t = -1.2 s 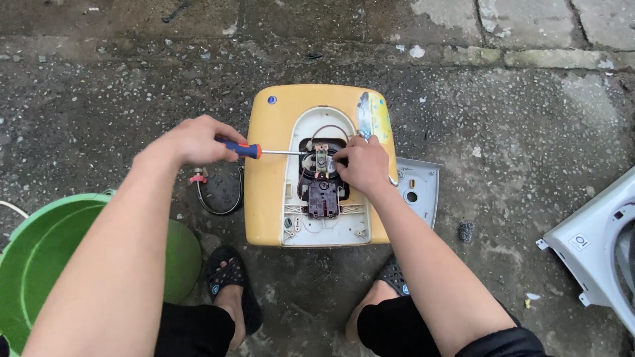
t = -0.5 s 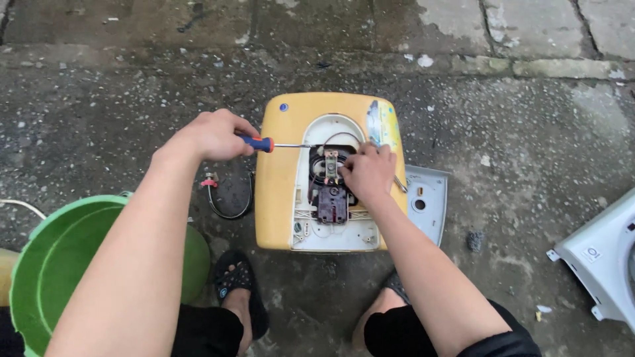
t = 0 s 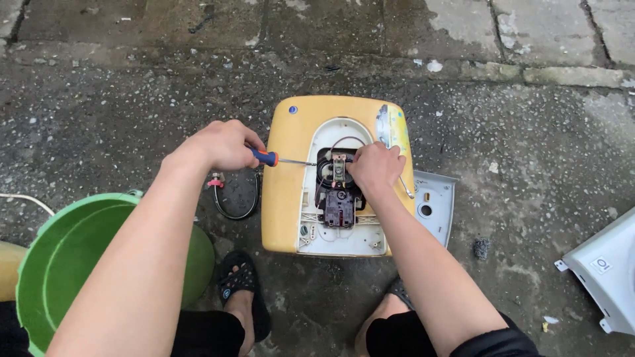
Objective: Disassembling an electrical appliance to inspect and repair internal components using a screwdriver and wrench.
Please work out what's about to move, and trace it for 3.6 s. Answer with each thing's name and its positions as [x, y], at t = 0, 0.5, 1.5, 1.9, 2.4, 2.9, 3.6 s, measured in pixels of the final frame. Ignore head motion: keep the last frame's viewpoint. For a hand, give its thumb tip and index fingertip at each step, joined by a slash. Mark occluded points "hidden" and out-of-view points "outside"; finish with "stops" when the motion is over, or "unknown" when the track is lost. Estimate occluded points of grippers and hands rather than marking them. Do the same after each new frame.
blue and orange screwdriver: [273, 160] [279, 160] [295, 149] [359, 116] [393, 167] stops
small metal wrench: [403, 184] [404, 182] [410, 182] hidden hidden hidden [438, 205]
left hand: [254, 163]/[261, 151] [264, 161]/[271, 150] [279, 152]/[280, 146] [364, 142]/[367, 107] [433, 186]/[452, 169] [439, 180]/[456, 173] [435, 172]/[453, 156]
right hand: [353, 165]/[356, 166] [349, 166]/[360, 165] [352, 169]/[356, 164] [367, 164]/[365, 156] [417, 157]/[418, 158] [429, 159]/[432, 165] [447, 153]/[438, 166]

